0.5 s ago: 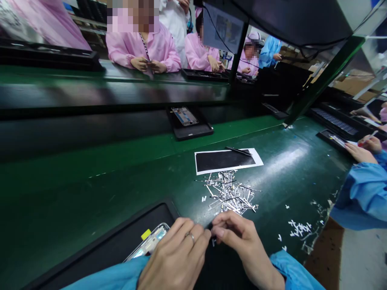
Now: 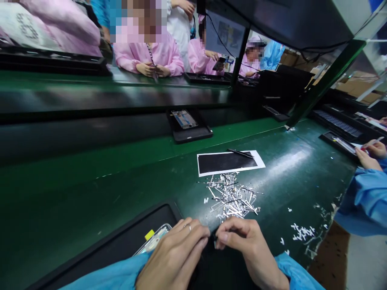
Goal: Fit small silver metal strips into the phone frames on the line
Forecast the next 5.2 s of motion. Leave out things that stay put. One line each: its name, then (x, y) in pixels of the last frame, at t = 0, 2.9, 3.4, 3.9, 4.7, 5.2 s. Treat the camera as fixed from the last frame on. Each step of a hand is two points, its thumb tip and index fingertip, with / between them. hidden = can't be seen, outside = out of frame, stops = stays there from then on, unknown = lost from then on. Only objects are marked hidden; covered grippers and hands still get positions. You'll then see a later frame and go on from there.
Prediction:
right hand: (217, 236)/(217, 245) (281, 263)/(275, 240) outside outside outside outside

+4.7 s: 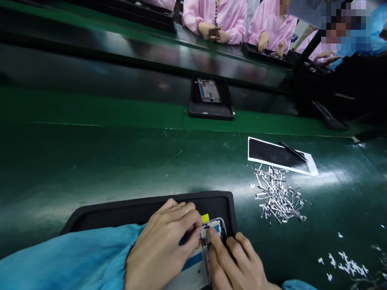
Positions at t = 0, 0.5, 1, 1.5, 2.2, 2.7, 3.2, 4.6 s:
left hand: (200, 219)/(199, 235) (196, 219)/(198, 236) (194, 219)/(201, 231) (192, 220)/(203, 228) (192, 223)/(205, 228) (188, 227)/(203, 232) (190, 226)/(205, 225) (186, 225)/(200, 233)
right hand: (220, 264)/(207, 255) (218, 264)/(208, 256) (219, 258)/(209, 254) (214, 259)/(207, 253) (214, 256)/(208, 255) (215, 254)/(208, 253) (212, 257)/(207, 252) (212, 253)/(206, 253)

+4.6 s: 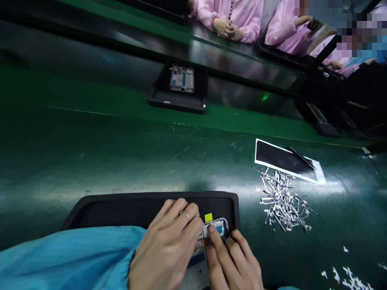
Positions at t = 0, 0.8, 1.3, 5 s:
left hand: (190, 225)/(203, 233) (188, 224)/(192, 238) (186, 221)/(193, 231) unknown
right hand: (215, 256)/(208, 255) (210, 254)/(203, 251) (208, 258)/(199, 255) unknown

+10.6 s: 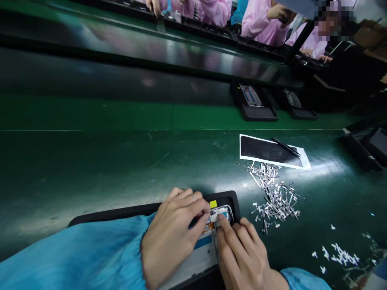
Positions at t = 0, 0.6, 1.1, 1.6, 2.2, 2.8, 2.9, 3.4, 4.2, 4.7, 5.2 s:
left hand: (209, 206)/(209, 221) (209, 206)/(211, 220) (208, 208)/(211, 221) (207, 207)/(213, 217) (206, 210)/(211, 220) (204, 211)/(213, 215) (203, 208)/(212, 216) (206, 207)/(213, 219) (203, 211)/(216, 212) (201, 209)/(213, 220) (204, 209)/(213, 221)
right hand: (229, 250)/(215, 234) (227, 250)/(212, 233) (226, 250)/(212, 230) (227, 249)/(213, 232) (227, 247)/(214, 233) (227, 249)/(213, 231) (225, 249)/(212, 234) (226, 243)/(216, 238) stops

